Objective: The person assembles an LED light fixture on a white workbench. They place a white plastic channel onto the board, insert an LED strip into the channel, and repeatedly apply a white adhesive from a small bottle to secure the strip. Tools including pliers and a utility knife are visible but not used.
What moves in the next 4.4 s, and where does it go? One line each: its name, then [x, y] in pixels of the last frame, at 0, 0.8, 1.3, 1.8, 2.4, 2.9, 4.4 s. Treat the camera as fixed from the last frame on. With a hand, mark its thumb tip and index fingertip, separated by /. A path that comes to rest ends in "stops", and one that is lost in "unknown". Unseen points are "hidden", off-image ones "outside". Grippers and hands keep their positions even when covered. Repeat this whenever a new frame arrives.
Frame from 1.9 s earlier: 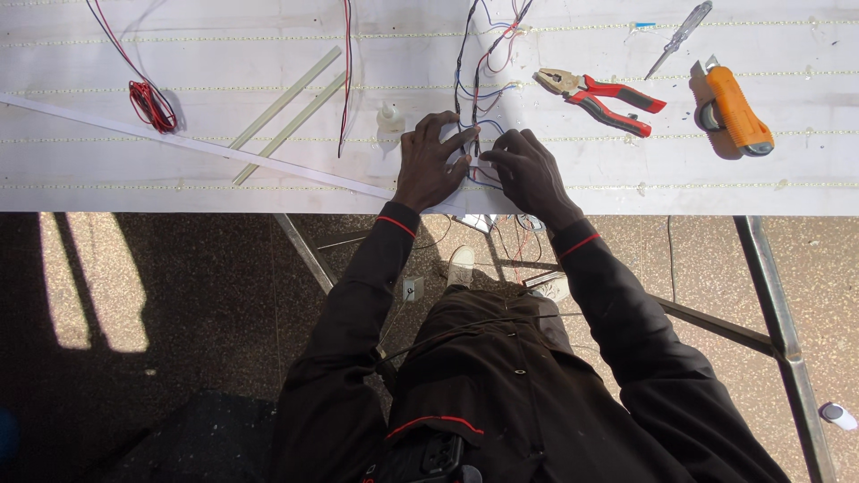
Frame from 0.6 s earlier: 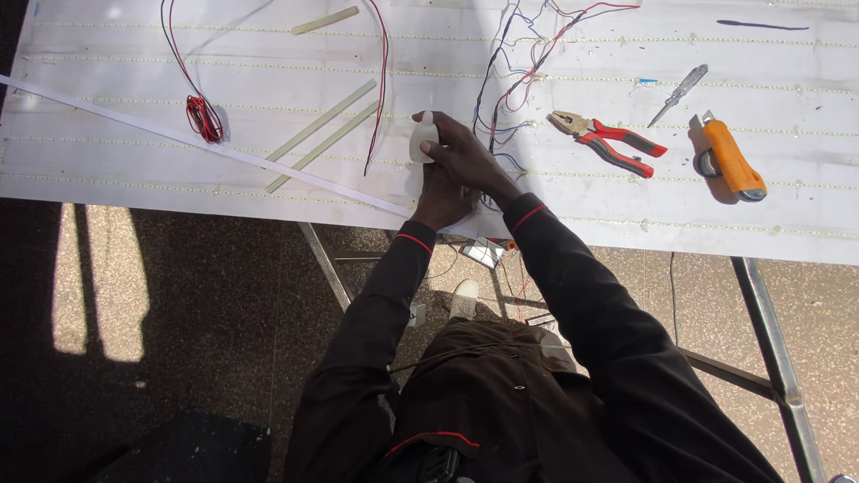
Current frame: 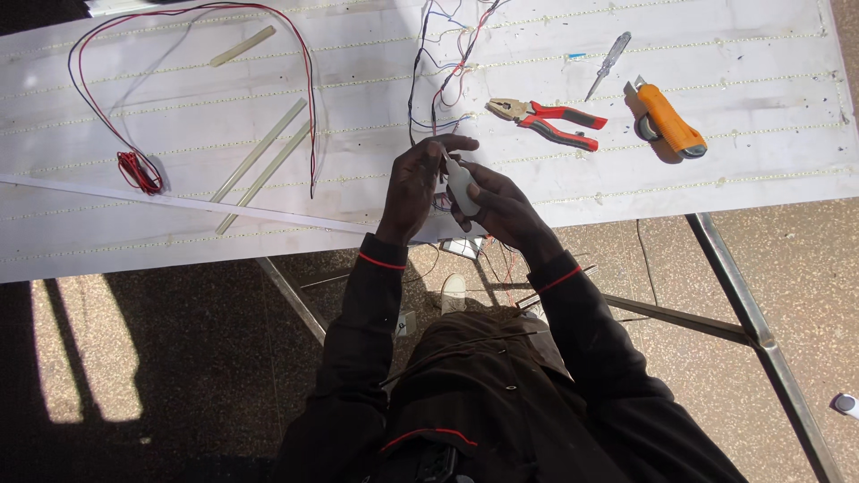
small translucent glue bottle: [462, 186] [471, 212] [511, 220] [630, 266] [680, 300] [536, 232] [479, 198]
short white plastic strip: hidden hidden hidden [450, 197] [450, 197] [436, 190] [399, 171]
left hand: [436, 149]/[468, 140] [448, 155]/[447, 159] [467, 154]/[487, 156] [626, 227]/[637, 230] [553, 233]/[556, 228] [427, 200]/[432, 188] [399, 184]/[398, 172]
right hand: [472, 191]/[448, 175] [483, 215]/[463, 203] [518, 232]/[517, 209] [638, 288]/[643, 263] [687, 326]/[690, 302] [537, 253]/[537, 226] [476, 211]/[481, 193]

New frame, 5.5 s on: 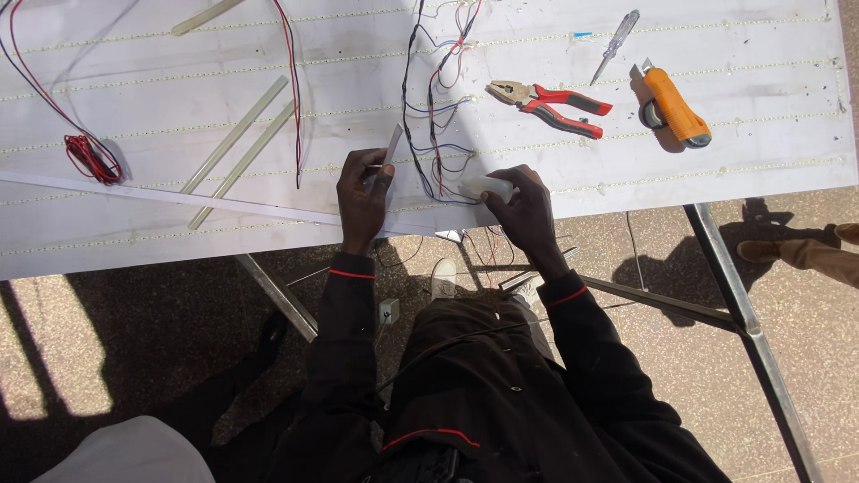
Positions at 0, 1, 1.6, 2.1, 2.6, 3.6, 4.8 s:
small translucent glue bottle: [487, 188] [509, 189] [561, 157] stops
short white plastic strip: [391, 148] [401, 159] [440, 182] [447, 181] [445, 182] [435, 185] [432, 187]
left hand: [392, 170]/[387, 155] [397, 173]/[397, 158] [432, 199]/[435, 187] [435, 199]/[440, 185] [435, 199]/[439, 186] [435, 224]/[428, 214] [436, 204]/[435, 206]
right hand: [483, 200]/[491, 183] [506, 202]/[512, 186] [551, 178]/[599, 138] [457, 225]/[460, 190] [451, 241]/[460, 194] [477, 231]/[460, 190] [478, 233]/[454, 197]

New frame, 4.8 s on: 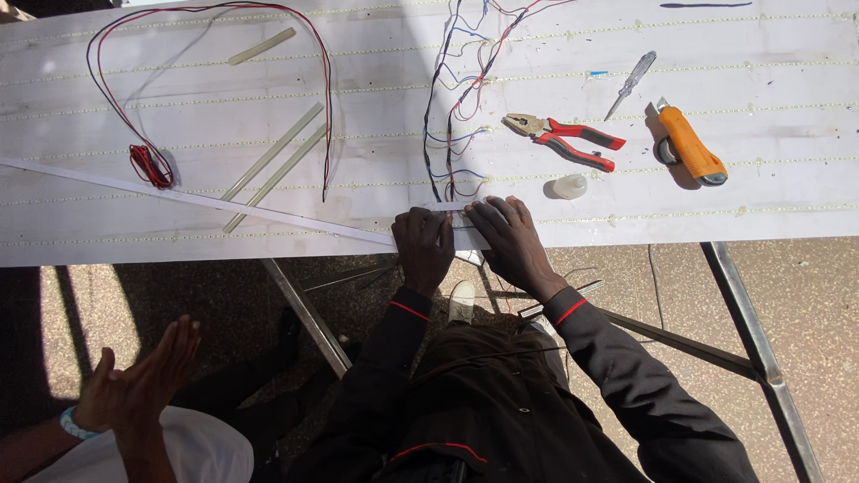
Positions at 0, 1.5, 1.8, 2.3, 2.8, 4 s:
left hand: [449, 223]/[447, 225] [454, 256]/[427, 207] [455, 262]/[432, 206] [443, 250]/[443, 209] [440, 249]/[444, 210] [448, 245]/[446, 206]
right hand: [489, 254]/[467, 218] [470, 261]/[437, 211] [469, 260]/[440, 204] [479, 242]/[458, 212] [485, 242]/[462, 209] [486, 249]/[460, 210]

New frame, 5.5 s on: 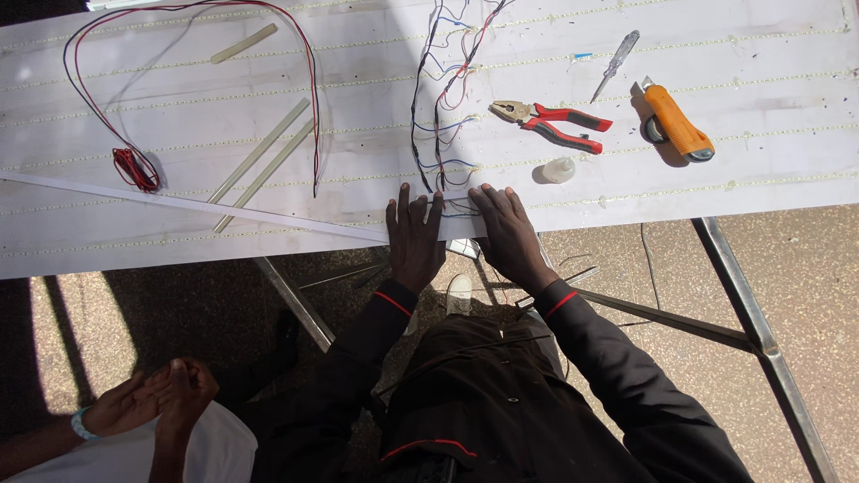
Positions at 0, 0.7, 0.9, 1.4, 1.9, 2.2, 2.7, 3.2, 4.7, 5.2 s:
left hand: [439, 237]/[441, 200] [439, 234]/[449, 195] [436, 235]/[448, 197] [437, 234]/[450, 200] [442, 233]/[456, 199] stops
right hand: [478, 244]/[473, 199] [480, 231]/[468, 190] [475, 236]/[471, 185] [477, 234]/[475, 184] [477, 237]/[461, 192] [473, 238]/[456, 199] [479, 240]/[467, 188] [467, 249]/[491, 186] [482, 232]/[473, 199] [484, 232]/[473, 200]

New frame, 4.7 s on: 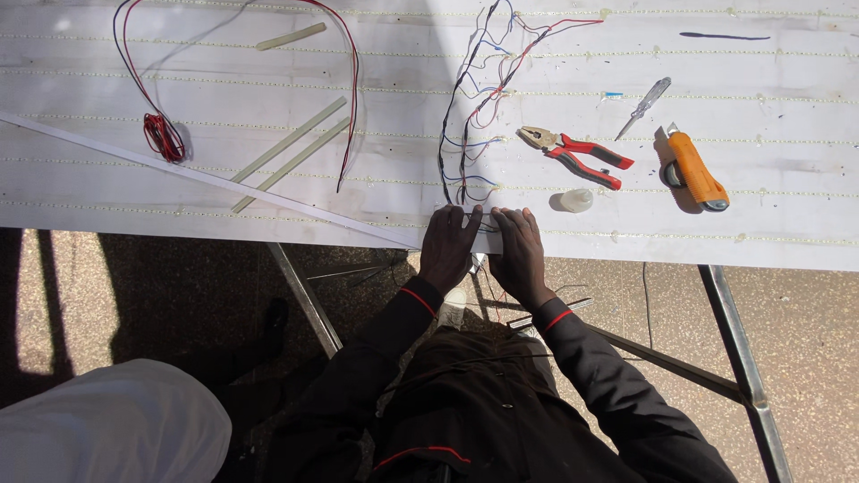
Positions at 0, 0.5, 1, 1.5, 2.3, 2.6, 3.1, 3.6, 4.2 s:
right hand: [496, 246]/[493, 214] [499, 246]/[494, 214] [500, 247]/[493, 214] [501, 255]/[492, 217] [482, 255]/[479, 209] [484, 252]/[479, 215] [488, 257]/[477, 216] [484, 253]/[481, 216] [479, 253]/[481, 215]

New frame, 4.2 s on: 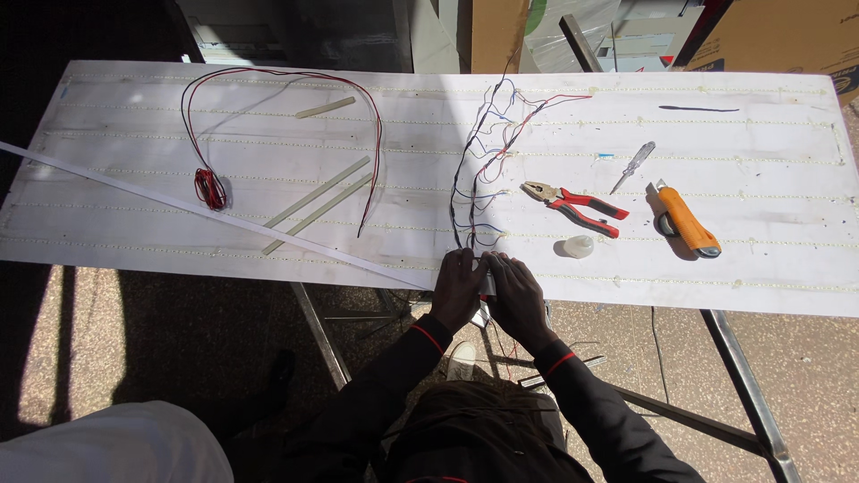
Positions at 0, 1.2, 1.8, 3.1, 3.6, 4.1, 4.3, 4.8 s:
left hand: [473, 294]/[491, 256] [474, 290]/[488, 256] [478, 290]/[490, 256] [580, 370]/[576, 368] [553, 342]/[552, 341] [464, 299]/[455, 244] [454, 292]/[467, 251] [464, 271]/[460, 246]
right hand: [485, 296]/[486, 260] [488, 299]/[482, 261] [487, 299]/[481, 265] [582, 354]/[573, 359] [564, 327]/[564, 335] [478, 287]/[495, 241] [474, 293]/[487, 251] [567, 267]/[592, 263]

